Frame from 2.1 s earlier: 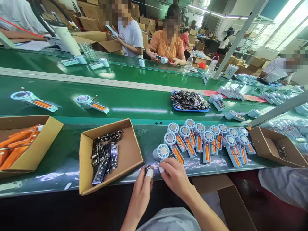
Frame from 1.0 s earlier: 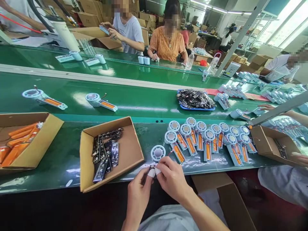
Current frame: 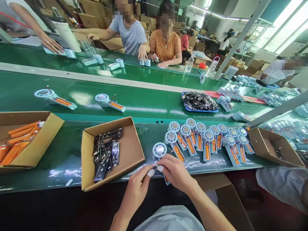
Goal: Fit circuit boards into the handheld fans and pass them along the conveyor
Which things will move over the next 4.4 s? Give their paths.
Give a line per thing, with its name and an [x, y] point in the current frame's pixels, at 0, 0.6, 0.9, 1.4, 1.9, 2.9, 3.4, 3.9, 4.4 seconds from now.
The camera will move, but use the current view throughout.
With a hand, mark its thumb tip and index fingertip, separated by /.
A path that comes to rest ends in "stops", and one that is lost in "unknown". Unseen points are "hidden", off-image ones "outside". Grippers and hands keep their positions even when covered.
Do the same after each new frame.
black circuit board: [154, 167] [152, 166] [150, 168] [148, 170] [149, 169] [148, 171] [147, 171] [150, 170] [145, 178]
left hand: [152, 171]/[158, 165] [148, 171]/[152, 165] [149, 172]/[151, 164] [148, 173]/[149, 167] [149, 172]/[150, 167] [153, 172]/[157, 170] [151, 171]/[150, 162] [149, 174]/[155, 167] [146, 177]/[150, 163]
right hand: [161, 166]/[155, 166] [167, 164]/[159, 162] [161, 163]/[156, 164] [168, 154]/[165, 153] [166, 153]/[167, 150] [160, 169]/[151, 164] [161, 164]/[155, 164] [162, 164]/[152, 164] [170, 167]/[164, 163]

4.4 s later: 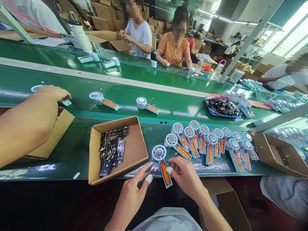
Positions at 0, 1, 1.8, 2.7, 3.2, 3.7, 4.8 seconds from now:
black circuit board: [147, 177] [150, 170] [154, 168] [157, 167] [175, 182] [178, 183] [175, 178]
left hand: [148, 175]/[153, 163] [148, 173]/[152, 165] [153, 177]/[158, 168] [154, 169]/[161, 165] [164, 168]/[164, 163] unknown
right hand: [171, 167]/[166, 163] [162, 165]/[156, 166] [160, 168]/[158, 171] [162, 163]/[157, 165] [163, 170]/[165, 169] [177, 170]/[174, 164] [172, 167]/[174, 184]

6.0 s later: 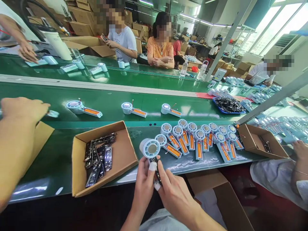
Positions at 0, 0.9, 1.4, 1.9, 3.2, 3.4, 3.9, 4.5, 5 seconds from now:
light blue handheld fan: [153, 160] [155, 158] [152, 158] [147, 152] stops
light blue handheld fan: [167, 146] [167, 146] [167, 146] [164, 145] [165, 161] stops
black circuit board: [157, 174] [159, 170] [155, 166] [143, 161] stops
left hand: [154, 162]/[152, 157] [151, 160]/[153, 158] [129, 157]/[132, 165] [107, 143]/[108, 147] [160, 163]/[161, 160] [157, 161]/[159, 159] [158, 169]/[161, 167] [156, 171]/[162, 166] [156, 169]/[163, 165]
right hand: [163, 183]/[156, 159] [155, 189]/[156, 158] [156, 175]/[156, 158] [169, 156]/[163, 151] [167, 162]/[165, 162] [168, 164]/[166, 162] [167, 163]/[162, 164] [166, 163]/[162, 166] [166, 164]/[164, 162]

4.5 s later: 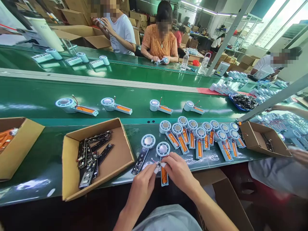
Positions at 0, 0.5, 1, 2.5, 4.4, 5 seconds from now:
black circuit board: [157, 166] [158, 165] [151, 168] [151, 172] [155, 162] [154, 163]
small shallow cardboard box: [264, 139] [264, 139] [264, 139] [264, 139] [138, 90] [86, 115]
bunch of black circuit boards: [268, 143] [268, 143] [268, 143] [268, 143] [138, 104] [115, 150]
left hand: [154, 171]/[161, 165] [154, 169]/[162, 164] [152, 170]/[155, 166] [153, 170]/[157, 162] [158, 162]/[162, 155] [158, 162]/[163, 156]
right hand: [164, 163]/[161, 165] [165, 163]/[163, 162] [160, 162]/[155, 164] [164, 162]/[159, 165] [160, 107]/[164, 94] [143, 123]/[137, 103]

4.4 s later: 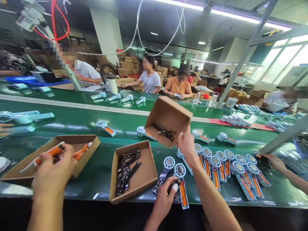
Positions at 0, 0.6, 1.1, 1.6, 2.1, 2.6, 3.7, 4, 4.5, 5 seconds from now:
black circuit board: [172, 186] [172, 186] [173, 190] [174, 194] [175, 198] [170, 196] [171, 190] stops
small shallow cardboard box: [167, 123] [139, 138] [185, 120] [183, 111] stops
bunch of black circuit boards: [165, 132] [143, 168] stops
right hand: [181, 134]/[183, 125] [167, 146]/[164, 131] [193, 118]/[193, 118] [171, 131]/[169, 133] [192, 185]/[187, 185] [177, 183]/[173, 183] [180, 183]/[175, 184] [179, 181]/[175, 182] stops

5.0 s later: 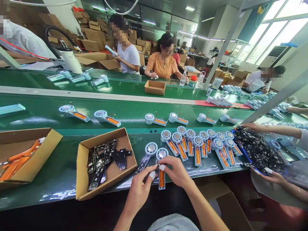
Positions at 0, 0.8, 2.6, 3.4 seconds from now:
black circuit board: [152, 173] [153, 171] [164, 175] [165, 173]
left hand: [154, 172]/[159, 167] [155, 171]/[160, 165] [156, 166]/[160, 161] [158, 166]/[159, 162]
right hand: [160, 165]/[156, 165] [160, 163]/[158, 168] [161, 174]/[168, 188] [169, 177]/[166, 162]

